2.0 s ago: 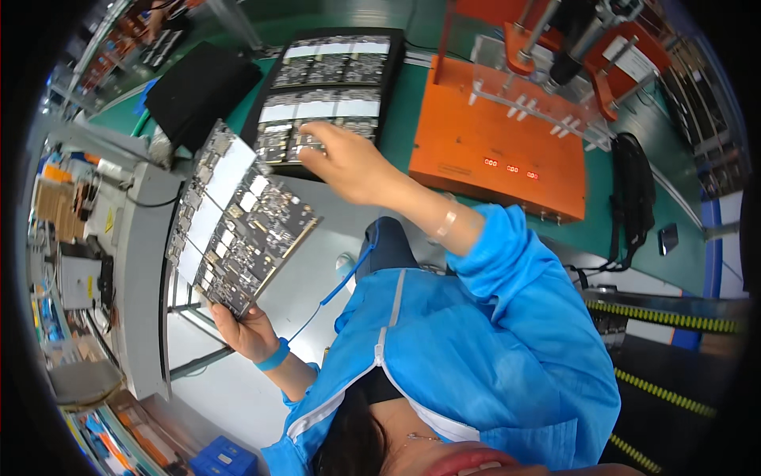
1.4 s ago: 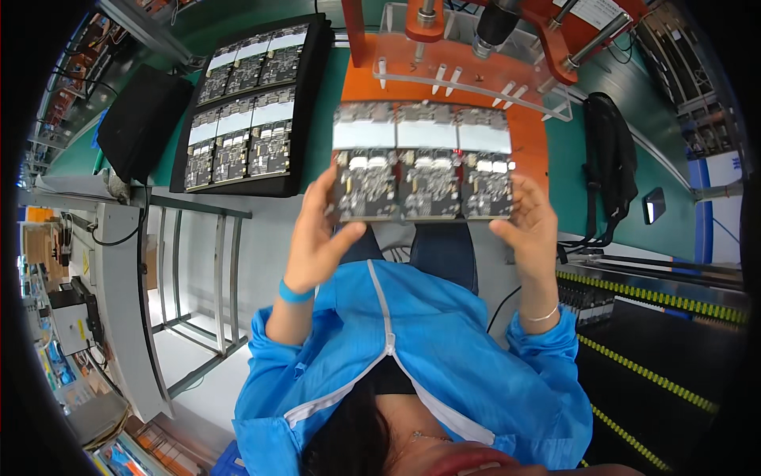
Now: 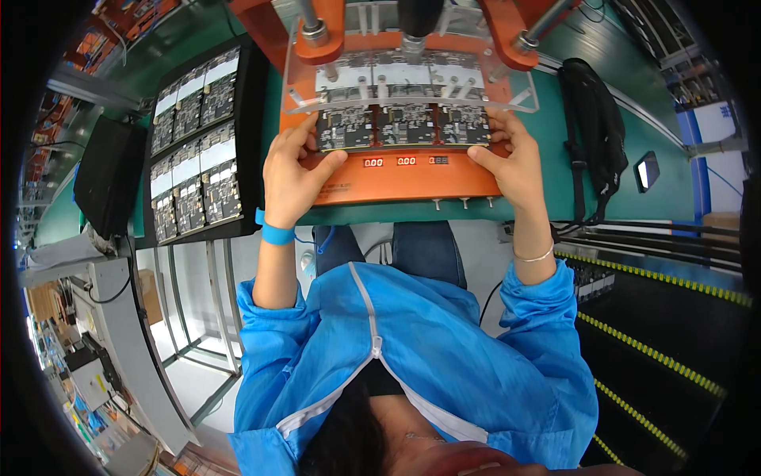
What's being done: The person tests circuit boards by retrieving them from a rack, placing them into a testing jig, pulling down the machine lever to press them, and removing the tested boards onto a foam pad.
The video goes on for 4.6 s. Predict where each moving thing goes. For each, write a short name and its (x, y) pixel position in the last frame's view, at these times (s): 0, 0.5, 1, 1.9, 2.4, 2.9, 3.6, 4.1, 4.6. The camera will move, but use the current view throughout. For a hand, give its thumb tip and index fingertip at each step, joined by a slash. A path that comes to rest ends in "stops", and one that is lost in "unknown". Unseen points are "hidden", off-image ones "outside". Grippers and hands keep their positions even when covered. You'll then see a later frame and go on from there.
circuit board panel with white strip: (194, 98) (194, 98) (194, 98) (194, 98) (194, 98) (194, 98) (204, 39) (233, 5) hidden
circuit board panel with white strip: (194, 184) (194, 184) (194, 184) (194, 184) (194, 184) (194, 184) (187, 98) (177, 42) hidden
black foam pad: (200, 140) (200, 140) (200, 140) (200, 140) (200, 140) (196, 141) (209, 64) (216, 21) (151, 50)
left hand: (341, 157)/(316, 119) (326, 144)/(315, 116) (307, 135)/(300, 120) outside (150, 338)/(147, 299) (150, 211)/(151, 215) (184, 191)/(160, 187) (191, 196)/(167, 189) (175, 193)/(161, 185)

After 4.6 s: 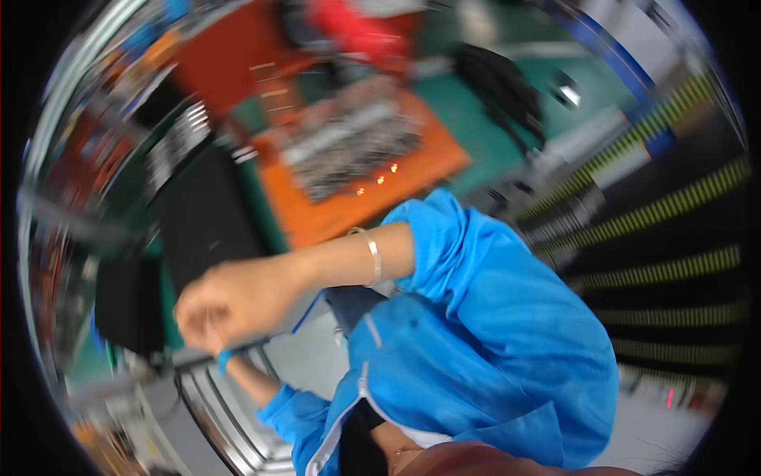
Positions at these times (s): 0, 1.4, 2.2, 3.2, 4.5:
circuit board panel with white strip: hidden (572, 234) (438, 300) (359, 265) (354, 256)
left hand: (203, 300)/(188, 297) (513, 234)/(498, 208) (376, 356)/(368, 324) (311, 329)/(302, 298) (307, 318)/(301, 292)
right hand: (224, 342)/(201, 332) (585, 273)/(579, 249) (496, 279)/(478, 306) (337, 97)/(342, 60) (348, 97)/(356, 56)

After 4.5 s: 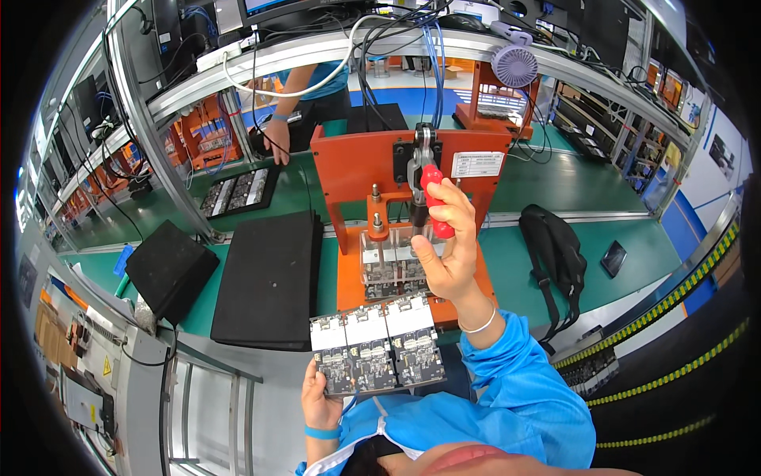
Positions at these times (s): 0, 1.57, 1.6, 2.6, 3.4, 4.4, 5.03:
circuit board panel with white strip: (398, 270) (398, 270) (398, 270) (398, 270) (417, 264) (276, 248) (276, 248)
circuit board panel with white strip: (376, 346) (362, 343) (362, 343) (356, 339) (293, 339) (281, 337) (410, 270)
jig lever with red handle: (436, 201) (438, 202) (439, 202) (435, 76) hidden hidden hidden
left hand: (317, 371)/(322, 352) (311, 369)/(317, 349) (311, 369)/(317, 349) (304, 373)/(309, 354) (249, 394)/(246, 374) (244, 403)/(241, 384) (380, 315)/(363, 287)

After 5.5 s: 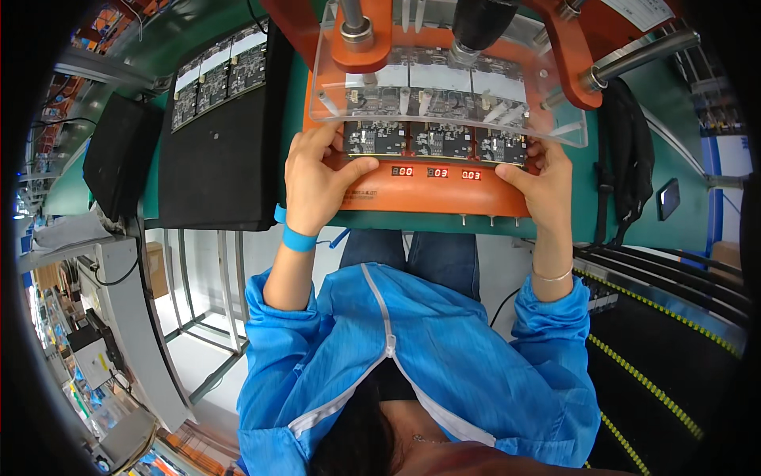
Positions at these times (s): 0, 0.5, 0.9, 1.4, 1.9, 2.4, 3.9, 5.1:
circuit board panel with white strip: (436, 109) (433, 114) (418, 103) stops
circuit board panel with white strip: hidden hidden hidden hidden (593, 292) (568, 293) (336, 240) (334, 222)
left hand: (371, 165)/(346, 126) (366, 165)/(329, 117) (308, 133)/(302, 105) (281, 102)/(283, 89) (263, 96)/(267, 87) (260, 100)/(262, 93) (263, 285)/(268, 239) (251, 283)/(253, 236)
right hand: (497, 168)/(519, 138) (581, 148)/(613, 119) unknown

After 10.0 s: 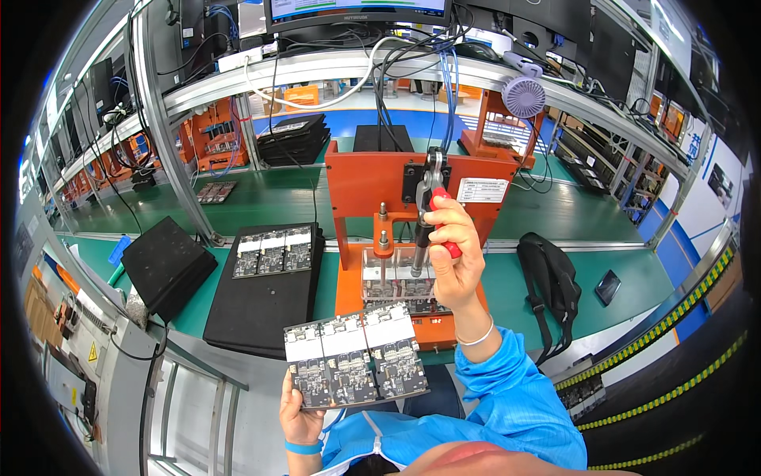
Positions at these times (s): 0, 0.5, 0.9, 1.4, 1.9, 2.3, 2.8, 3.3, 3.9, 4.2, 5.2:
circuit board panel with white strip: (404, 286) (404, 286) (404, 286) (404, 286) (404, 286) (404, 286) (410, 284) (268, 302) stops
circuit board panel with white strip: (356, 357) (356, 357) (357, 357) (351, 357) (345, 356) (321, 360) (246, 361) (195, 375) (380, 333) (413, 290) (416, 286)
jig lever with red handle: (447, 223) (445, 222) (444, 222) (444, 223) (450, 115) hidden hidden hidden hidden hidden hidden
right hand: (428, 248)/(431, 238) (426, 247)/(430, 238) (426, 248)/(430, 238) (425, 250)/(430, 236) (435, 72)/(448, 74) (463, 136)/(472, 141) (413, 308)/(403, 285) (256, 322)/(254, 300) (439, 364)/(443, 326) (464, 322)/(469, 292) (461, 314)/(469, 297)

